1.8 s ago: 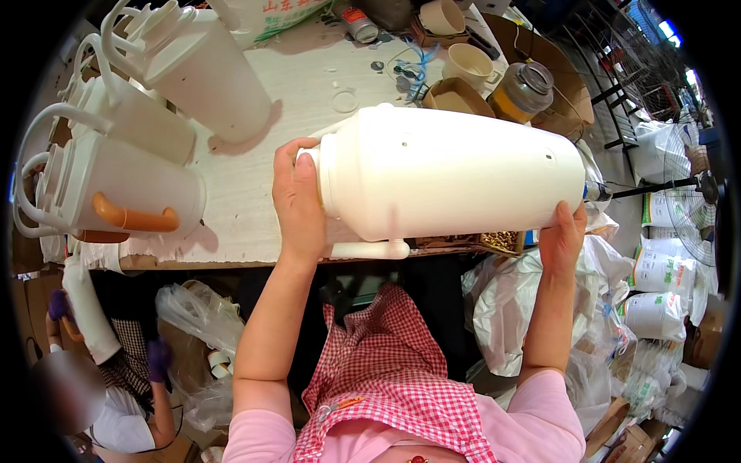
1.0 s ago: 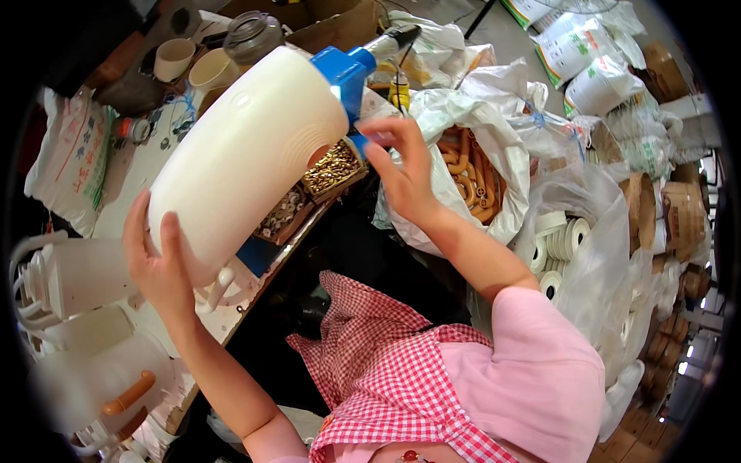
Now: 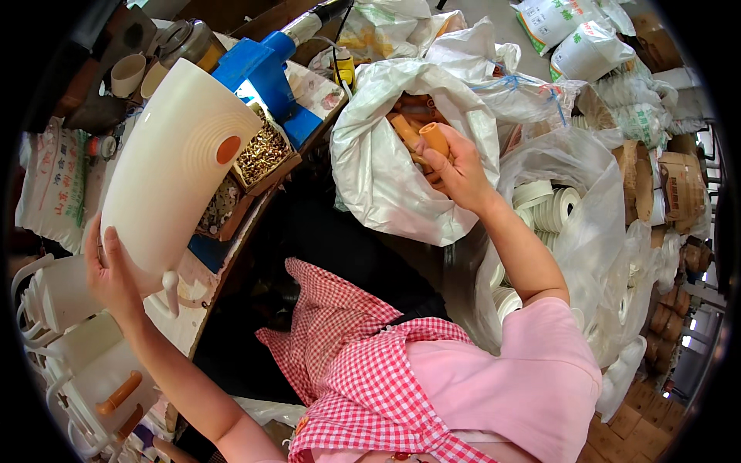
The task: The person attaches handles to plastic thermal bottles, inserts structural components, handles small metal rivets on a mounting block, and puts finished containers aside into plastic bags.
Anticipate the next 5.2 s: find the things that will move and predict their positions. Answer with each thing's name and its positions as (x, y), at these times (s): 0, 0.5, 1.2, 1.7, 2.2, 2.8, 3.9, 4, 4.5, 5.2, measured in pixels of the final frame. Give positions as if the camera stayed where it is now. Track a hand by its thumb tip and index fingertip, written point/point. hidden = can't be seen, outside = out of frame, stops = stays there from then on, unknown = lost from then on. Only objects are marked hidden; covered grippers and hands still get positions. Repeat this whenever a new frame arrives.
white plastic thermos shell: (174, 174) (178, 172) (147, 217) (160, 226) (156, 221) (146, 234) (168, 193) (168, 183) (146, 239) (160, 333)
orange curved handle: (431, 139) (366, 289) (167, 249) (122, 185) (91, 180) (96, 201) (105, 160) (97, 156) (63, 236) (113, 348)
left hand: (105, 228)/(100, 216) (111, 217)/(101, 207) (129, 219)/(106, 213) (129, 217)/(110, 204) (129, 215)/(108, 205) (128, 221)/(106, 213) (101, 188)/(93, 182) (95, 183)/(88, 181) (63, 277)/(64, 277) (124, 385)/(121, 382)
right hand: (425, 150)/(426, 146) (392, 247)/(376, 236) (118, 233)/(136, 205) (91, 189)/(107, 183) (99, 201)/(104, 178) (108, 226)/(101, 186) (201, 65)/(209, 70) (199, 63)/(205, 67) (269, 148)/(272, 144) (142, 196)/(140, 191)

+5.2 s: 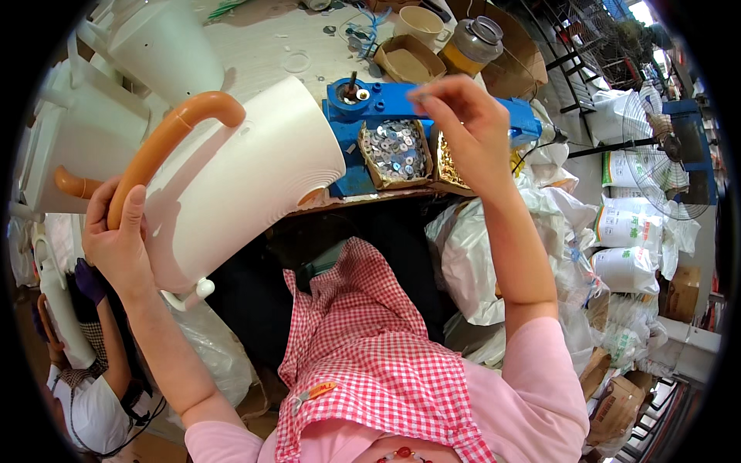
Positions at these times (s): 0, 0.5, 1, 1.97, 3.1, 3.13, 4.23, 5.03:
white plastic thermos shell: (237, 185) (240, 185) (246, 185) (255, 187) (256, 146) (261, 140) (317, 116) (329, 120)
orange curved handle: (164, 137) (177, 147) (178, 149) (188, 149) (175, 113) (183, 103) (325, 34) (331, 49)
small brass rivet: (411, 96) (368, 73) (364, 73) (370, 63) hidden hidden hidden hidden
left hand: (133, 183)/(124, 176) (148, 195)/(131, 189) (156, 192)/(136, 184) (152, 188)/(136, 177) (142, 172)/(124, 167) (147, 160)/(128, 154) (337, 38)/(303, 34) (347, 58)/(313, 52)
right hand: (427, 100)/(424, 94) (374, 64)/(368, 60) (371, 69)/(368, 61) (406, 146)/(406, 141) (364, 112)/(345, 105) (363, 115)/(346, 107) (396, 102)/(373, 99) (389, 99)/(365, 96)

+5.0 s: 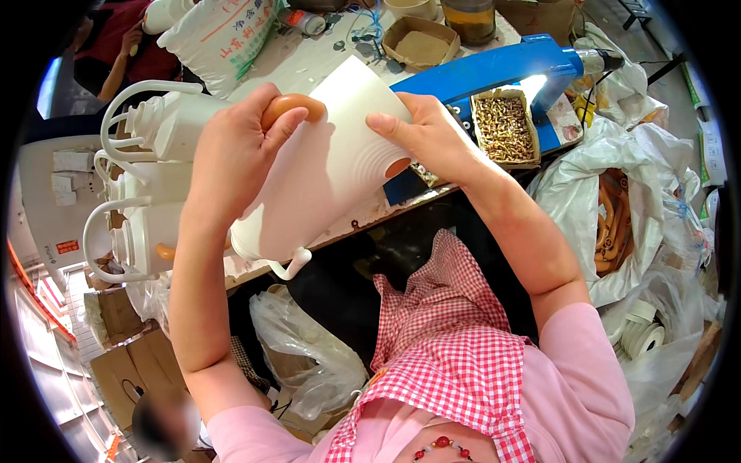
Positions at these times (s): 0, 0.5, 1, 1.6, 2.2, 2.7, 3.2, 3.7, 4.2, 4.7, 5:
white plastic thermos shell: (324, 162) (326, 156) (352, 173) (361, 318) (424, 326) (435, 325) (420, 311) (415, 332) (173, 347) (155, 285) (177, 282)
orange curved handle: (289, 108) (295, 107) (295, 110) (285, 360) (379, 340) (394, 363) (409, 366) (423, 394) (196, 357) (157, 290) (162, 290)
white round base cap: hidden hidden hidden hidden (646, 322) (511, 214) (500, 216) (538, 216) (241, 250) (222, 264) (223, 265)
left hand: (302, 110)/(281, 116) (304, 113)/(276, 121) (276, 111)/(275, 107) (256, 317)/(261, 292) (388, 330)/(380, 308) (391, 375)/(381, 337) (410, 382)/(403, 353) (418, 403)/(407, 376) (209, 347)/(195, 328) (199, 268)/(191, 257) (132, 137)/(99, 144)

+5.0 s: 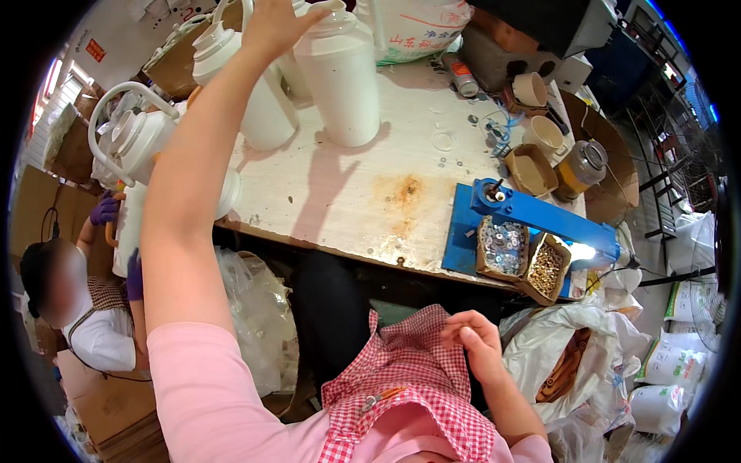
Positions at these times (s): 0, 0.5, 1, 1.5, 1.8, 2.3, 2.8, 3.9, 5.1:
white plastic thermos shell: (342, 79) (328, 262) (383, 346) (401, 347) (403, 347) (404, 347) (404, 348) (402, 346) (348, 254)
orange curved handle: (179, 162) (187, 169) (195, 175) stops
left hand: (313, 12)/outside (86, 262)/(116, 264) (273, 320)/(258, 285) (340, 327)/(340, 308) (347, 338)/(343, 306) (356, 337)/(347, 306) (359, 335)/(350, 305) (345, 333)/(332, 299) (206, 250)/(219, 243)
right hand: (462, 327)/(451, 319) (439, 298)/(432, 282) (461, 341)/(468, 326) (540, 267)/(544, 267) (543, 253)/(546, 247) (507, 171)/(506, 169) (506, 167)/(505, 170) (507, 245)/(507, 240) (458, 252)/(442, 235)

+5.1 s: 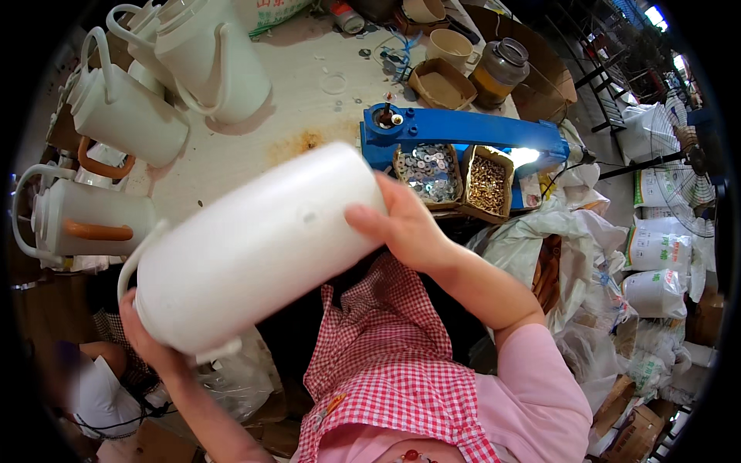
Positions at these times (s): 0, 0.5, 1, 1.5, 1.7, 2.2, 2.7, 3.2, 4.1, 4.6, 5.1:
white plastic thermos shell: (255, 245) (404, 127) (430, 128) (428, 136) (433, 133) (435, 132) (418, 118) (416, 119) (433, 128) (431, 143) (430, 161)
orange curved handle: hidden hidden hidden hidden hidden hidden hidden (542, 256) (464, 296) (414, 311) (411, 321)
left hand: (130, 302)/(140, 288) (258, 109)/(274, 116) (301, 114)/(314, 123) (304, 116)/(316, 127) (314, 107)/(311, 97) (372, 89)/(369, 68) (349, 75)/(347, 61) (352, 78)/(351, 62) (368, 84)/(362, 67) (376, 87)/(364, 69) (398, 89)/(392, 73)
right hand: (353, 205)/(337, 190) (514, 116)/(506, 99) (546, 120)/(536, 107) (535, 124)/(526, 111) (533, 126)/(524, 114) (536, 279)/(536, 282) (498, 269)/(497, 266) (537, 261)/(543, 257) (470, 343)/(472, 327) (432, 301)/(436, 278) (427, 340)/(420, 312)

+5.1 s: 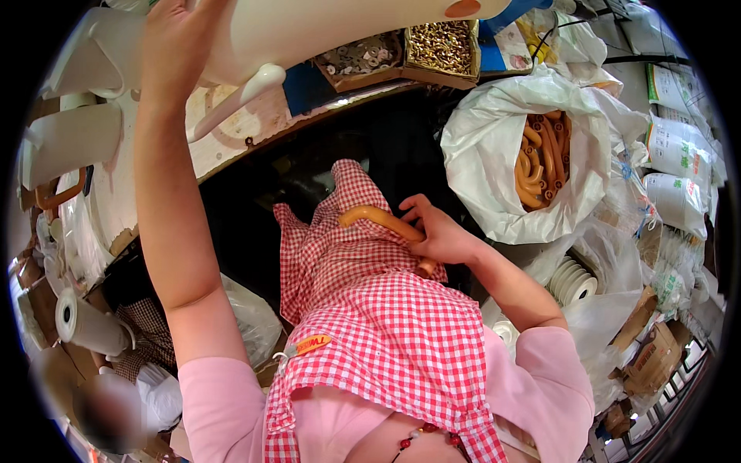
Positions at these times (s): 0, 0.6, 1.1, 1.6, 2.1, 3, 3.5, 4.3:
white plastic thermos shell: (324, 23) outside outside (317, 4) outside outside outside (169, 158)
orange curved handle: (391, 223) (472, 168) outside outside outside outside outside (82, 165)
left hand: outside outside outside outside outside outside outside (75, 212)/(76, 211)
right hand: (410, 246)/(398, 211) (480, 164)/(448, 134) outside outside outside unknown

